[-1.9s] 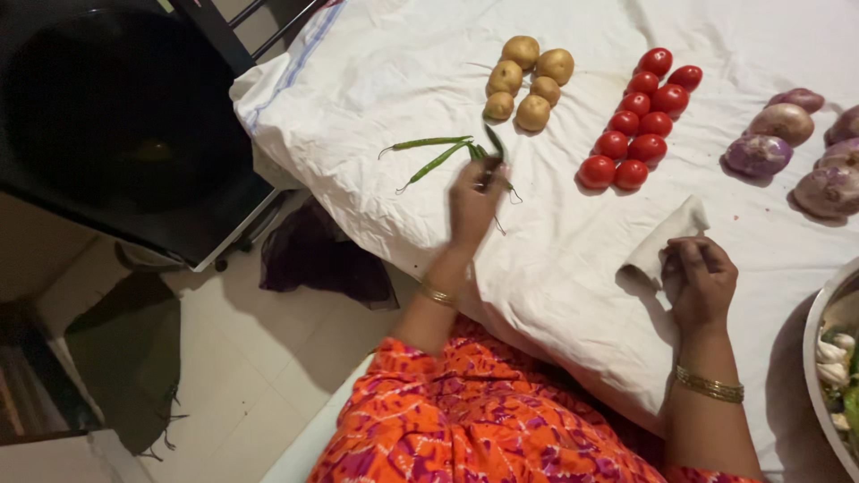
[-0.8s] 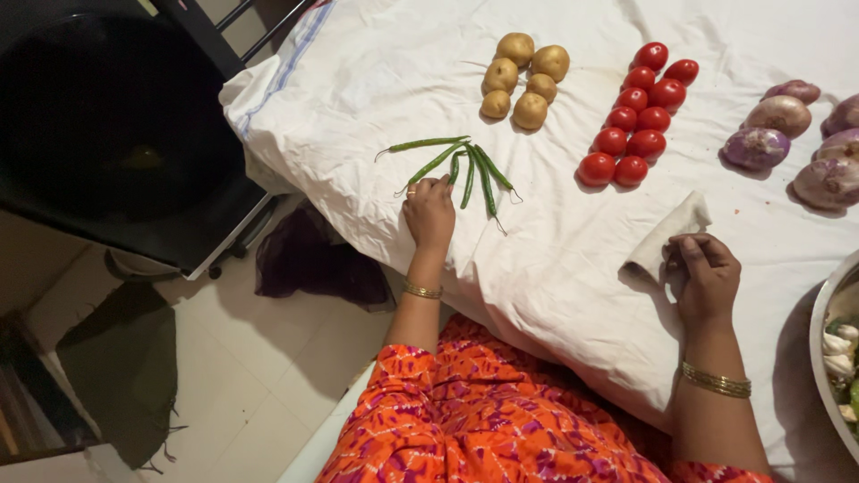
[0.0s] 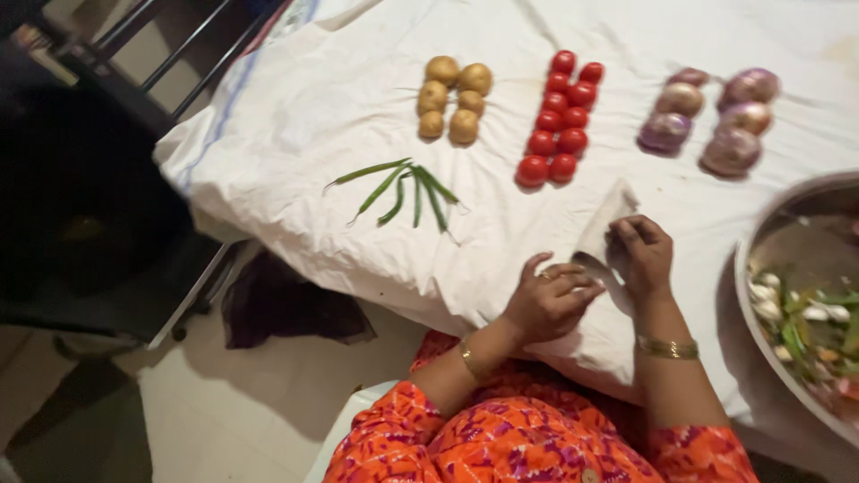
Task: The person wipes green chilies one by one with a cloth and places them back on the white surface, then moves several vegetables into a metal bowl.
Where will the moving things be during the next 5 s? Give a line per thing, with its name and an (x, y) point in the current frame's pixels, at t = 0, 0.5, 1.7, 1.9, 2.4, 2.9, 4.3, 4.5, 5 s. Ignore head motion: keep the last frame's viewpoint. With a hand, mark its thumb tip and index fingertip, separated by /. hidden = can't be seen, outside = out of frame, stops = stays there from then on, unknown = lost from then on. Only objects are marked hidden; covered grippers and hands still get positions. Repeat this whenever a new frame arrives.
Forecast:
small folded white cloth: (604, 224) (662, 227) (662, 227) (662, 227) (662, 227) (662, 227) (624, 235) (612, 215) (600, 160)
slender light green chili: hidden hidden hidden hidden outside outside outside outside (626, 168)
left hand: (580, 293)/(591, 285) (560, 209)/(552, 188) (595, 225)/(598, 218) (594, 227)/(598, 221) (599, 231)/(604, 228) (580, 193)/(592, 196) (625, 194)/(604, 196) (616, 187)/(608, 186) (591, 160)/(605, 163)
right hand: (622, 225)/(616, 229) (625, 252)/(619, 254) outside outside outside outside outside outside (619, 202)/(623, 197)

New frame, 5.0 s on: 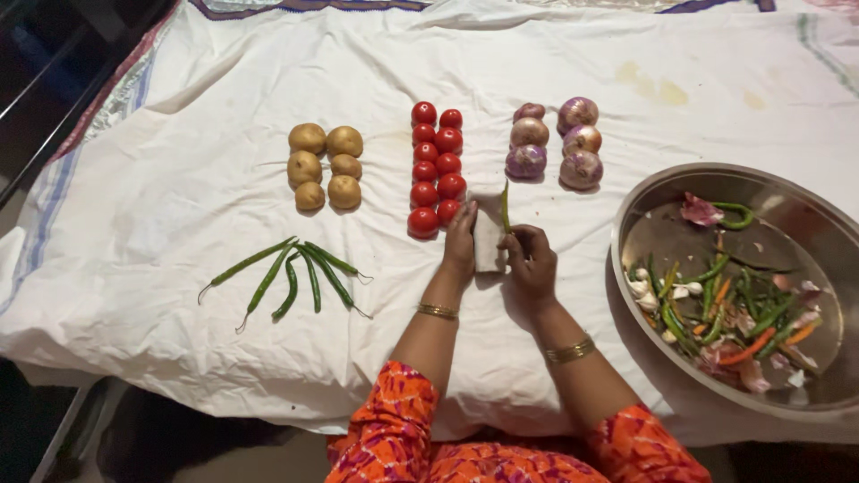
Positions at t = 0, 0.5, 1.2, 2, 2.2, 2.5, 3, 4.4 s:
small folded white cloth: (489, 233) (490, 227) (488, 246) (496, 254) stops
slender light green chili: (505, 208) (496, 203) (485, 250) (497, 249) (497, 250) (504, 244) (503, 244) (534, 216)
left hand: (473, 203)/(485, 203) (469, 198)/(504, 198) (495, 210)/(502, 213) (511, 224)/(513, 231) (509, 225)/(511, 235) (508, 230)/(514, 241) (506, 226)/(512, 239) (512, 231)/(508, 245)
right hand: (508, 239)/(510, 234) (500, 229)/(498, 223) (535, 219)/(529, 225) (518, 223)/(521, 223) (519, 221)/(524, 222) (522, 221)/(524, 223) (519, 223)/(522, 222) (565, 202)/(565, 207)

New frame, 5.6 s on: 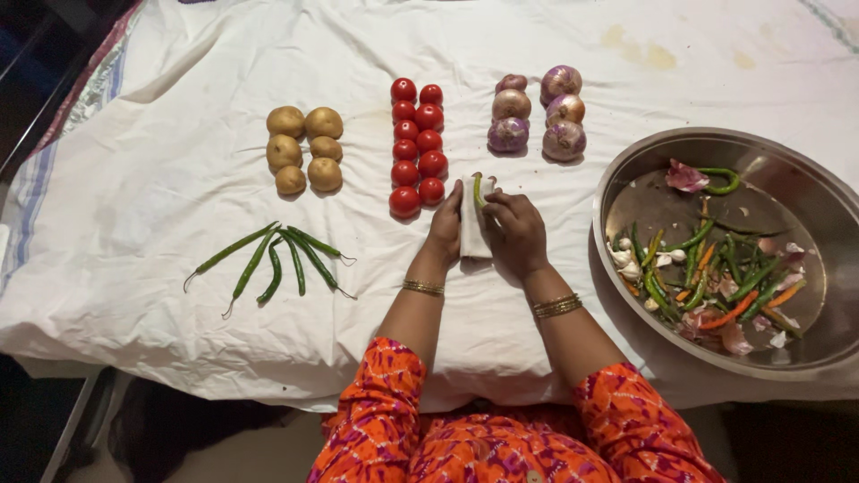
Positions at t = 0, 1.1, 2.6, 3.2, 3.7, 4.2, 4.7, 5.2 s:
small folded white cloth: (474, 221) (490, 242) (480, 232) (476, 224) stops
slender light green chili: (479, 197) (496, 224) (514, 181) (516, 165) (515, 166) (516, 171) (511, 168) (510, 167)
left hand: (459, 184)/(483, 176) (510, 214)/(512, 219) (480, 195)/(492, 195) (470, 195)/(475, 174) (486, 206)/(479, 174) stops
right hand: (489, 216)/(490, 208) (515, 196)/(517, 197) (549, 185)/(553, 189) (543, 189)/(550, 190) (540, 190)/(548, 190) (527, 196)/(537, 194) stops

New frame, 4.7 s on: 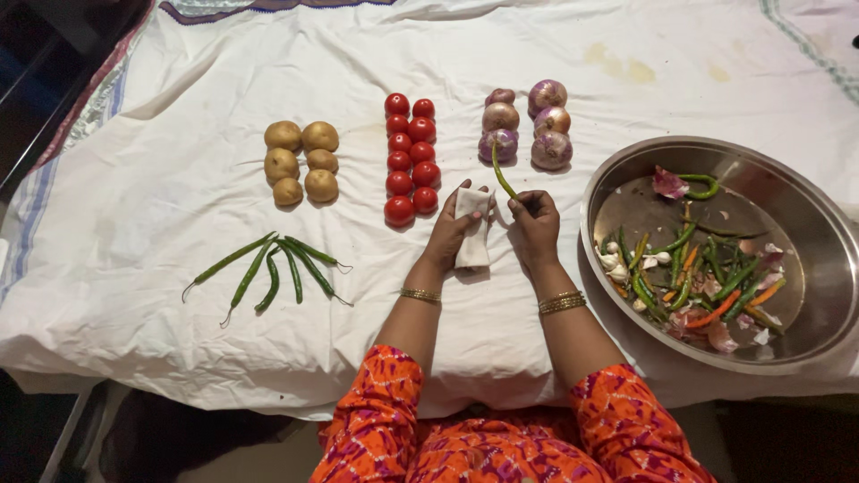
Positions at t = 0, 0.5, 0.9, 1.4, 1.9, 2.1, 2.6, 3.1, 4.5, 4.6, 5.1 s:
slender light green chili: (499, 174) (498, 174) (497, 174) (495, 174) (497, 175) (497, 175) (496, 175) (496, 176) (469, 202) (478, 206) (477, 203)
right hand: (511, 202)/(520, 200) (512, 202)/(520, 200) (512, 202)/(521, 200) (512, 202)/(520, 200) (511, 202)/(520, 200) (511, 201)/(519, 200) (511, 202)/(519, 200) (510, 202)/(519, 200) (483, 242)/(490, 238) (480, 245)/(487, 240) (481, 236)/(490, 230)

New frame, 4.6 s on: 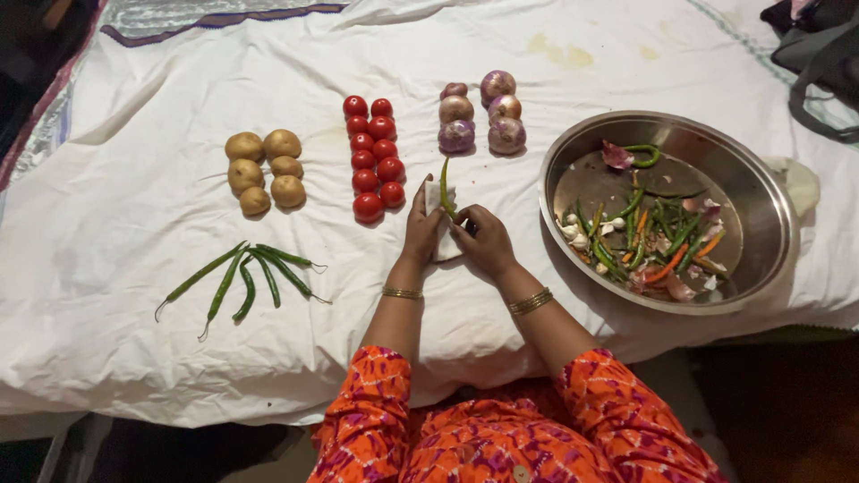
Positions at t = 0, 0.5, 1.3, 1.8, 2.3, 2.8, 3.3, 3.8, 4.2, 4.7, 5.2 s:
small folded white cloth: (444, 223) (441, 224) (442, 225) (442, 226) (444, 228) (441, 230) (442, 235) (439, 238) (435, 241) (428, 251) (443, 254)
slender light green chili: (444, 190) (443, 188) (453, 187) (454, 188) (453, 187) (445, 192) (442, 193) (440, 196) (433, 199) (430, 209) (451, 224)
left hand: (440, 209)/(428, 177) (441, 208)/(433, 181) (422, 194)/(436, 186) (429, 199)/(433, 185) (448, 205)/(445, 188) (441, 204)/(444, 193) (436, 199)/(442, 202) (436, 203)/(441, 203) (430, 207)/(436, 209) (430, 215)/(432, 215) (453, 225)/(455, 225)
right hand: (451, 227)/(457, 223) (451, 219)/(458, 212) (453, 221)/(461, 224) (452, 223)/(458, 226) (455, 224)/(455, 225) (450, 231)/(457, 231) (474, 213)/(485, 195) (673, 229)/(707, 216) (770, 249)/(833, 241) (479, 231)/(483, 201) (459, 215)/(455, 218)

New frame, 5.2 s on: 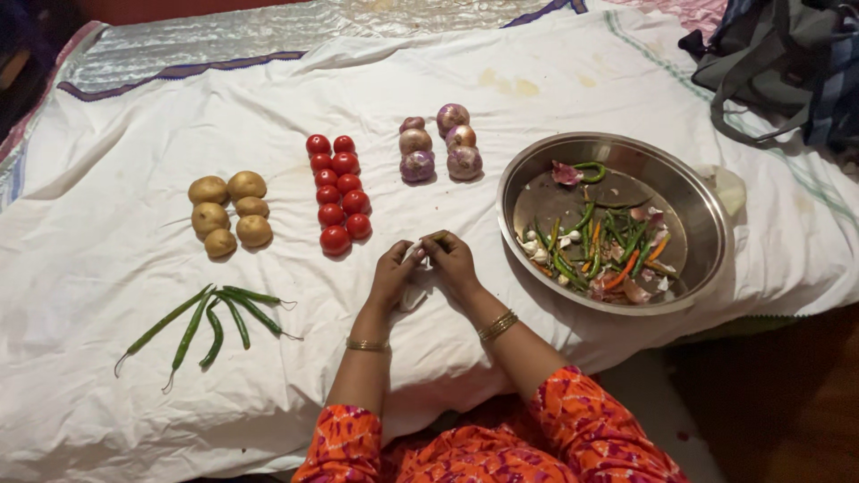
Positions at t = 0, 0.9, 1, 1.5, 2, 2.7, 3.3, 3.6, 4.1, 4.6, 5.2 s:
small folded white cloth: (413, 279) (413, 280) (412, 280) (414, 280) (413, 280) (409, 283) (397, 275) (399, 273) (395, 301) stops
slender light green chili: (419, 250) (428, 241) (429, 242) (430, 241) (432, 240) (434, 236) (393, 260) (395, 261) (406, 282) (407, 282) (424, 260)
left hand: (421, 251)/(423, 251) (419, 252)/(421, 253) (419, 252)/(421, 252) (419, 252)/(421, 253) (417, 251)/(420, 254) (410, 249)/(412, 255) (383, 239)/(396, 240) (390, 243)/(398, 241) (415, 261)/(417, 278) stops
right hand: (426, 241)/(422, 244) (428, 241)/(428, 244) (429, 240)/(430, 242) (438, 235)/(436, 237) (444, 232)/(442, 237) (458, 233)/(456, 233) (401, 283)/(396, 272) (411, 282)/(404, 273) (423, 258)/(422, 255) (424, 258)/(423, 262) (443, 240)/(439, 246)

